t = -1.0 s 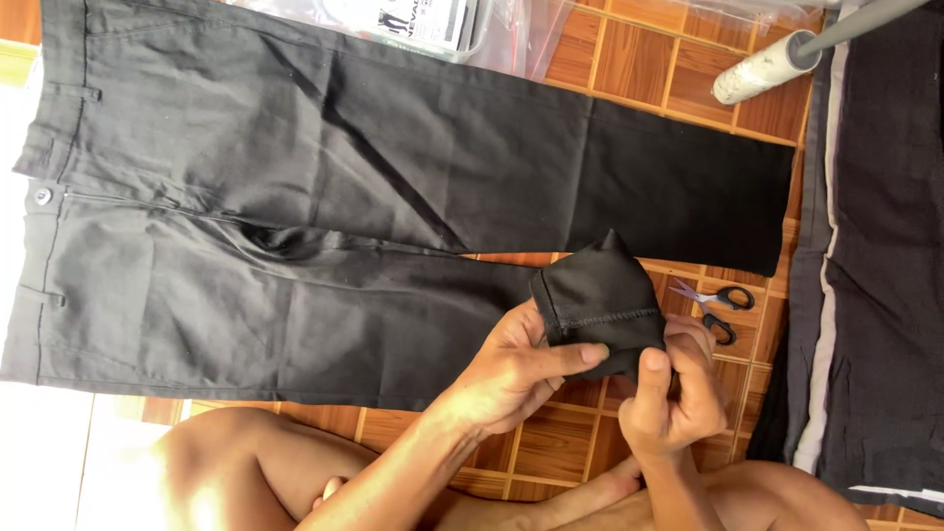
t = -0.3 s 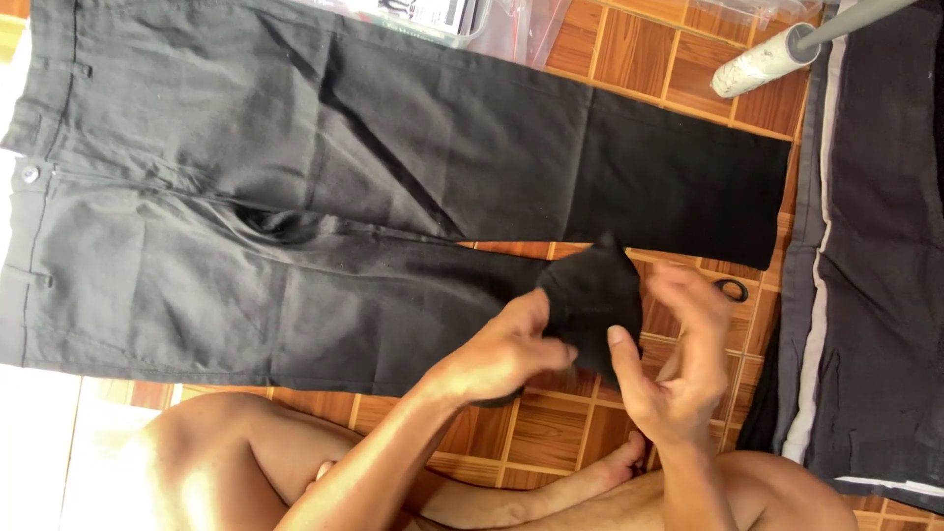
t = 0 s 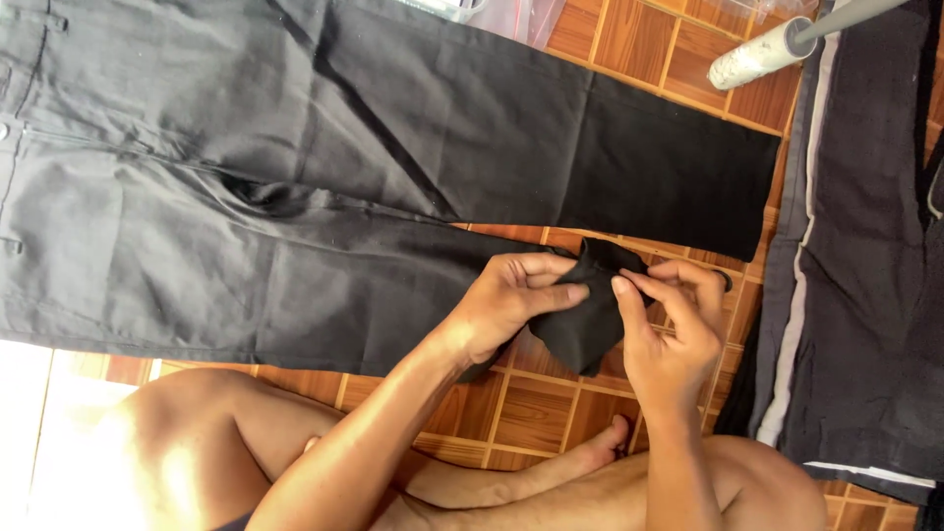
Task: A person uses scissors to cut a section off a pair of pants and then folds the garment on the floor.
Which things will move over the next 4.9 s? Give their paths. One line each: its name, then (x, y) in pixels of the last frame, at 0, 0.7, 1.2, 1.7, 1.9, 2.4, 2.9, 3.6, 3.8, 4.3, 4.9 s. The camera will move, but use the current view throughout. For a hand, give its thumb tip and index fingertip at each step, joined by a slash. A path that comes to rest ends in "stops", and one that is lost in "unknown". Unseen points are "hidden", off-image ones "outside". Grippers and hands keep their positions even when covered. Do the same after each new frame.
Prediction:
black trousers: (354, 204) (337, 215) (348, 211) (364, 212) (361, 224) (399, 229) (379, 226) (341, 232) (342, 237) (341, 220) (342, 215)
left hand: (587, 303)/(595, 281) (585, 294)/(572, 279) (577, 309)/(586, 281) (548, 293)/(550, 260) (539, 312)/(560, 284) (597, 358)/(568, 336) (607, 318)/(560, 274) (532, 282)/(552, 267) (532, 272)/(555, 255) (531, 263)/(545, 253) (533, 258)/(568, 250)
right hand: (616, 277)/(625, 273) (599, 292)/(628, 259) (660, 275)/(642, 240) (630, 297)/(644, 280) (653, 295)/(696, 276) (604, 296)/(626, 292) (635, 303)/(587, 272) (587, 329)/(595, 262) (567, 340)/(610, 247) (572, 300)/(604, 270) (580, 285)/(561, 293)

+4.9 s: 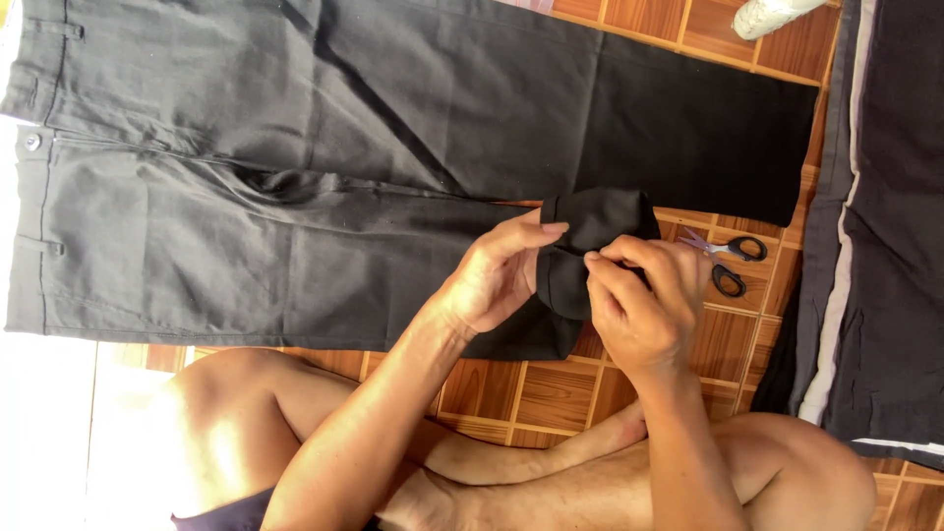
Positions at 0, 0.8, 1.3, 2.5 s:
left hand: (553, 222)/(588, 212) (579, 268)/(580, 203) (568, 266)/(574, 206) (590, 276)/(623, 232)
right hand: (601, 247)/(582, 256) (639, 242)/(631, 236) (589, 279)/(643, 181) (656, 236)/(655, 232)

